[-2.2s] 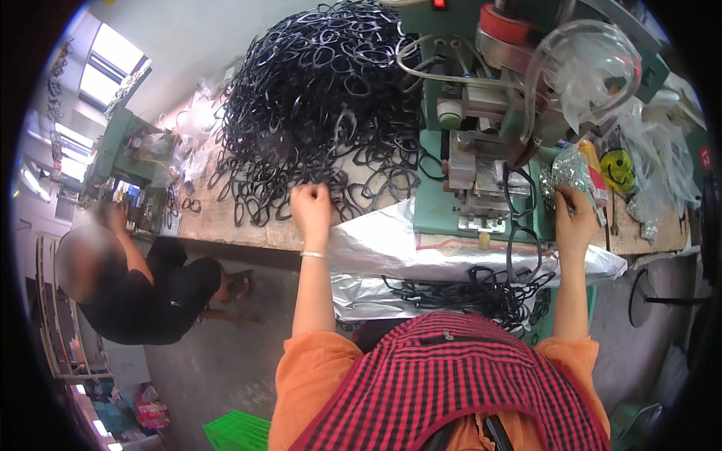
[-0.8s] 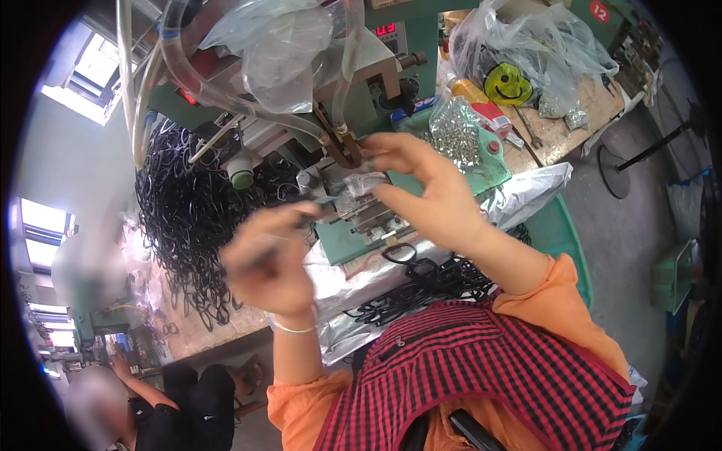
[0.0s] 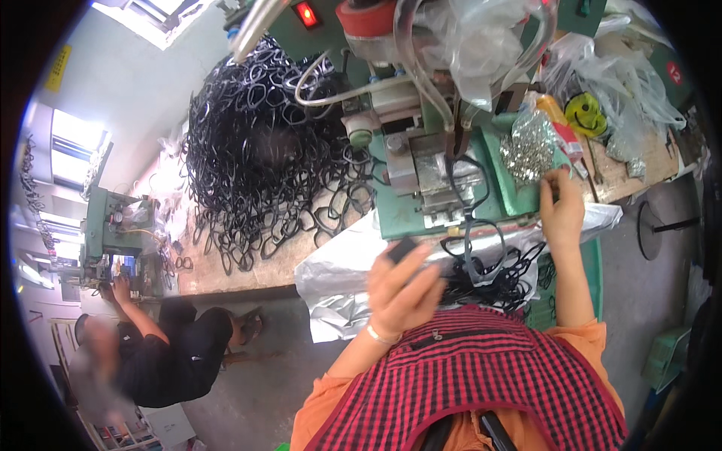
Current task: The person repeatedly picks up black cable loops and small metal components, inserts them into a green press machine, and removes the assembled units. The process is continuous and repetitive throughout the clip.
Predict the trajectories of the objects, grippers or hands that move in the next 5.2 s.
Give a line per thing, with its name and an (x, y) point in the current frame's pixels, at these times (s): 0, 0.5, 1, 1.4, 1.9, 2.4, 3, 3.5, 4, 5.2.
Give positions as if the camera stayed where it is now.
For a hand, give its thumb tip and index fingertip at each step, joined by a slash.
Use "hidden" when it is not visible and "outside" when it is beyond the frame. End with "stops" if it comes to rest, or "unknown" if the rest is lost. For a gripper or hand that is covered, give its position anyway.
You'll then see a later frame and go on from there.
black eyeglass frame: hidden hidden (305, 196) (340, 217) (303, 114) (466, 218) (469, 218) (469, 218) (469, 218) hidden
black eyeglass frame: hidden hidden hidden hidden hidden hidden hidden hidden (318, 181) (459, 216)
left hand: (421, 272)/(424, 260) (309, 164)/(302, 160) (314, 193)/(318, 189) (327, 202)/(335, 200) (324, 128)/(319, 109) (451, 194)/(476, 210) (296, 193)/(292, 188) (293, 180)/(299, 157) (308, 176)/(308, 177) (463, 224)/(472, 224)
right hand: (543, 183)/(545, 178) (527, 172)/(527, 163) (518, 184)/(516, 173) (460, 149)/(469, 118) (455, 158)/(461, 115) (539, 182)/(540, 171) (537, 182)/(538, 176) (562, 195)/(564, 188) (469, 146)/(476, 120) (551, 181)/(553, 163)

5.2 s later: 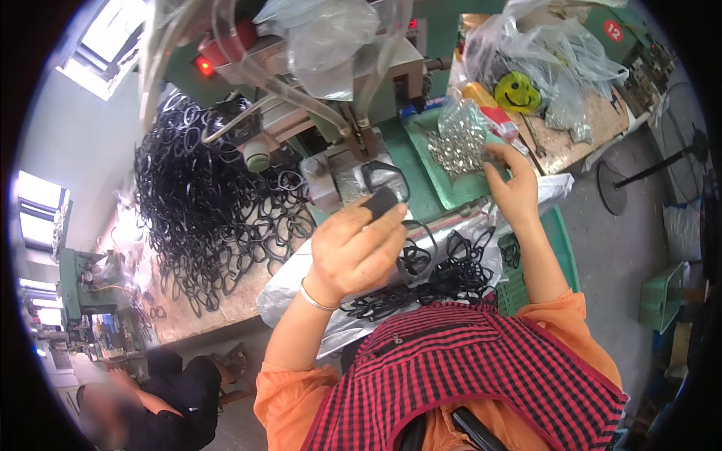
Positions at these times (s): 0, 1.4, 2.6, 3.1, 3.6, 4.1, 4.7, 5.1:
black eyeglass frame: hidden hidden (334, 199) (400, 220) stops
black eyeglass frame: hidden hidden hidden hidden hidden hidden (279, 209) (236, 218)
left hand: (394, 229)/(400, 228) (270, 212)/(266, 215) (336, 222)/(333, 221) (392, 230)/(394, 228) (241, 227)/(234, 218) (240, 191)/(241, 189) (266, 209)/(265, 207) (232, 233)/(220, 222)
right hand: (486, 166)/(486, 148) (501, 174)/(499, 167) (413, 164)/(407, 123) (468, 174)/(469, 167) (468, 162)/(467, 157) (510, 185)/(510, 176) (384, 148)/(390, 120) (376, 158)/(381, 118)

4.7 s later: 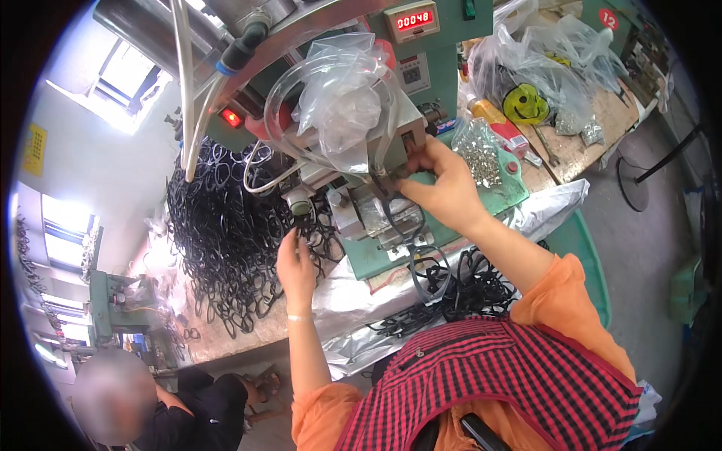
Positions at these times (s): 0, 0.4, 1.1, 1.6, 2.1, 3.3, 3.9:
black eyeglass frame: (309, 239) (270, 252) (415, 247) (414, 249) (414, 249) (414, 249) hidden
black eyeglass frame: hidden hidden hidden hidden (320, 236) (265, 257) (411, 243)
left hand: (297, 240)/(296, 238) (267, 265)/(256, 256) (410, 255)/(413, 254) (351, 301)/(335, 291) (310, 229)/(304, 226) (271, 261)/(258, 253) (407, 261)/(410, 257)
right hand: (399, 181)/(402, 153) (392, 191)/(394, 153) (486, 191)/(484, 179) (485, 194)/(489, 190) (490, 185)/(489, 177) (395, 188)/(398, 149) (472, 199)/(461, 186)

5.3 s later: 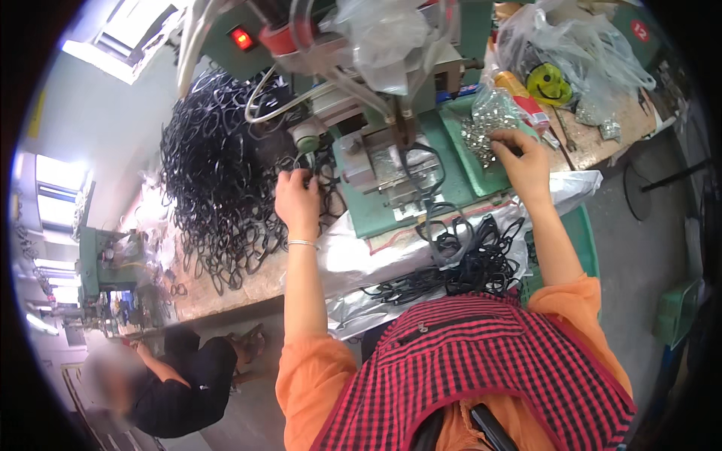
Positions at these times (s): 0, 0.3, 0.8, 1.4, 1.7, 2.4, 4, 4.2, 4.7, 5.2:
black eyeglass frame: hidden hidden (291, 190) (274, 135) (435, 206) (443, 205) hidden hidden hidden hidden
black eyeglass frame: hidden hidden hidden hidden hidden hidden (257, 137) (259, 144) (433, 206) (435, 205)
left hand: (312, 179)/(304, 175) (272, 175)/(272, 170) (288, 187)/(280, 188) (278, 149)/(264, 141) (424, 215)/(429, 211) (318, 234)/(312, 223) (263, 152)/(275, 117) (286, 147)/(294, 118) (415, 181)/(453, 192) (366, 229)/(379, 223)
right hand: (496, 145)/(495, 135) (544, 175)/(546, 166) (432, 134)/(436, 108) (413, 151)/(415, 108) (509, 136)/(503, 108) (517, 161)/(518, 152) (412, 145)/(417, 103) (414, 152)/(415, 109) (507, 165)/(507, 154) (498, 170)/(501, 165)

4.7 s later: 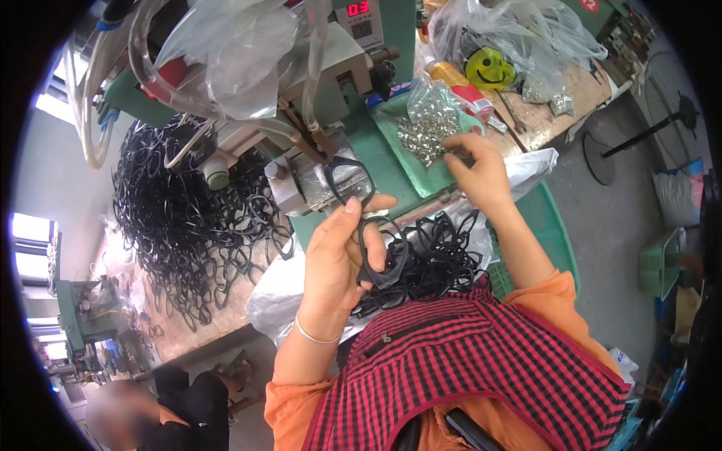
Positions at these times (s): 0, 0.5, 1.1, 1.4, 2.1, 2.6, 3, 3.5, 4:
black eyeglass frame: hidden hidden hidden (257, 221) (205, 237) (361, 218) (368, 217) (377, 217) (377, 217)
left hand: (344, 197)/(387, 200) (307, 252)/(320, 243) (206, 214)/(211, 207) (251, 216)/(250, 218) (201, 247)/(187, 237) (351, 231)/(354, 227) (358, 230)/(365, 223) (155, 326)/(146, 315) (191, 218)/(197, 215)
right hand: (449, 158)/(447, 145) (440, 164)/(442, 158) (440, 144)/(438, 136) (463, 155)/(462, 149) (340, 158)/(341, 114) (422, 130)/(418, 102) (433, 162)/(437, 160) (441, 136)/(438, 129) (475, 155)/(475, 146)

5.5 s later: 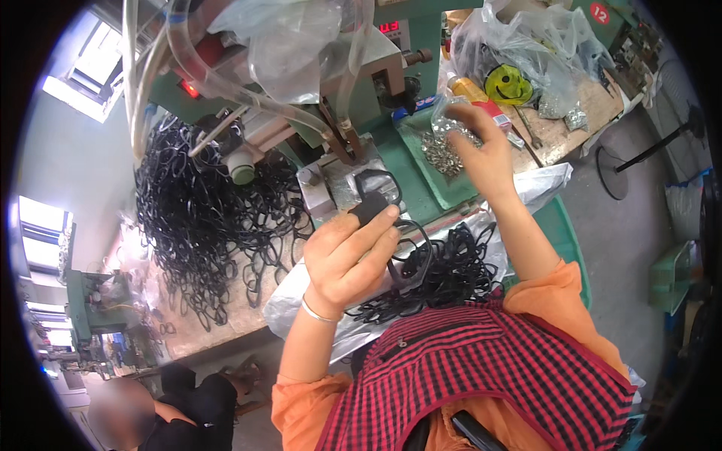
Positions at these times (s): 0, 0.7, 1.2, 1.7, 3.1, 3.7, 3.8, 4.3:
black eyeglass frame: hidden hidden hidden (267, 221) (391, 224) (397, 224) stops
left hand: (382, 236)/(388, 230) (293, 268)/(280, 260) (246, 240)/(240, 241) (261, 211)/(258, 219) (387, 233)/(392, 231) (268, 217)/(270, 200) (270, 207)/(281, 193) (236, 198)/(237, 200)
right hand: (453, 141)/(448, 116) (472, 166)/(471, 156) (457, 153)/(456, 146) (495, 177)/(493, 169) (462, 173)/(463, 165) (464, 161)/(463, 151) (455, 158)/(453, 151) (452, 158)/(449, 150)

